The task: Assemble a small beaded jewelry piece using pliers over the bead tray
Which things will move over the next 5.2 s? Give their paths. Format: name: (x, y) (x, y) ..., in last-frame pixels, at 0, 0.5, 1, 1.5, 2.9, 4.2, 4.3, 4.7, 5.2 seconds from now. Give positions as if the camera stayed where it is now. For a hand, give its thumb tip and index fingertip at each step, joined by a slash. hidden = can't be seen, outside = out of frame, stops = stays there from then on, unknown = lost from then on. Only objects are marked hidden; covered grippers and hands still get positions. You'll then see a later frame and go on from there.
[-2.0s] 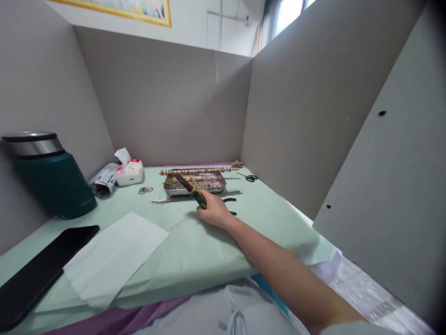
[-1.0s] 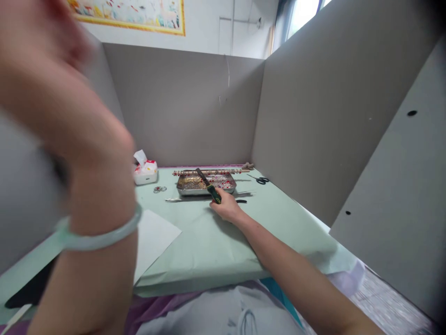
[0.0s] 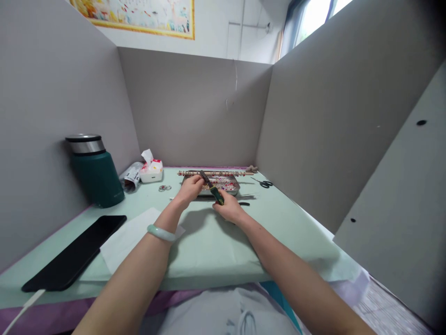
right hand: (216, 205)/(214, 195) (220, 206)/(217, 193) (214, 207)/(209, 201) (214, 207)/(210, 203) (220, 203)/(218, 191) (218, 203)/(216, 194) (223, 202)/(223, 186) (214, 204)/(213, 201) (216, 202)/(214, 196)

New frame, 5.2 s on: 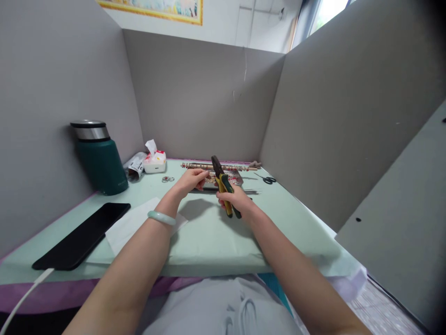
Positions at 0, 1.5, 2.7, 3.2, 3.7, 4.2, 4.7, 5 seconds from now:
green and yellow handled cutting pliers: (223, 183) (223, 186) (266, 192) (273, 199) stops
small black handled pliers: (250, 199) (250, 199) (250, 199) (232, 199) (234, 190) (225, 183) stops
left hand: (211, 172)/(210, 179) (209, 174)/(209, 174) (207, 178)/(209, 177) (207, 182)/(208, 182) (209, 183)/(208, 183) stops
right hand: (219, 195)/(217, 189) (224, 196)/(218, 189) (264, 198)/(270, 198) (233, 203)/(233, 200) (234, 185)/(233, 185) (228, 181)/(224, 181) stops

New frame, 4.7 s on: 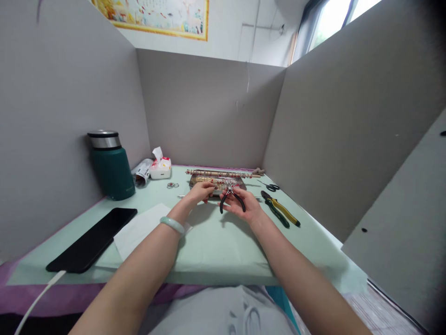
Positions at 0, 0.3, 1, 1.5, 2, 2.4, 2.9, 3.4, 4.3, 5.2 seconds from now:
right hand: (232, 190)/(230, 189) (233, 188)/(230, 190) (231, 190)/(227, 191) (231, 189)/(227, 192) (229, 191)/(225, 194) (223, 199)/(224, 197) (225, 198)/(224, 203) (224, 200)/(224, 204) (223, 199)/(223, 203) (222, 200)/(219, 205)

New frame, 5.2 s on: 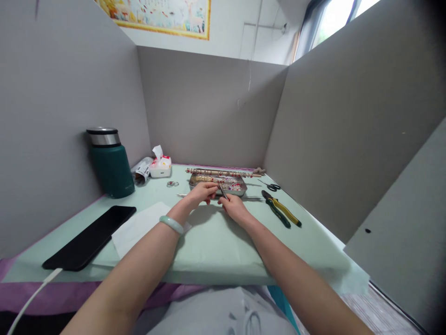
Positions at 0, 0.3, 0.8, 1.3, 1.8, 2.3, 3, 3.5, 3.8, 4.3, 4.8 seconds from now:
right hand: (222, 199)/(219, 204) (224, 198)/(223, 203) (225, 199)/(225, 200) (225, 199)/(225, 199) (221, 199)/(220, 203) (223, 198)/(222, 203) (224, 198)/(224, 202) (224, 199)/(224, 202) (224, 199)/(225, 202) (227, 201)/(228, 201) (229, 201)/(230, 200)

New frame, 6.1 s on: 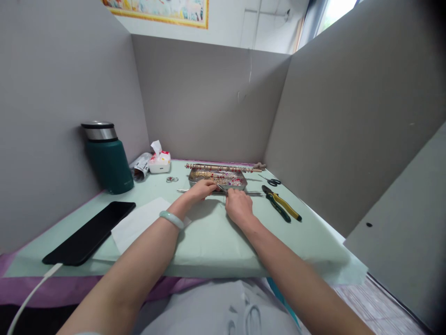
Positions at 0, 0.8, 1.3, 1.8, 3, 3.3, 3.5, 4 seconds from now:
right hand: (229, 196)/(230, 196) (233, 198)/(230, 197) (232, 198)/(229, 198) (227, 195)/(227, 196) (219, 194)/(219, 196) (220, 194)/(223, 199) stops

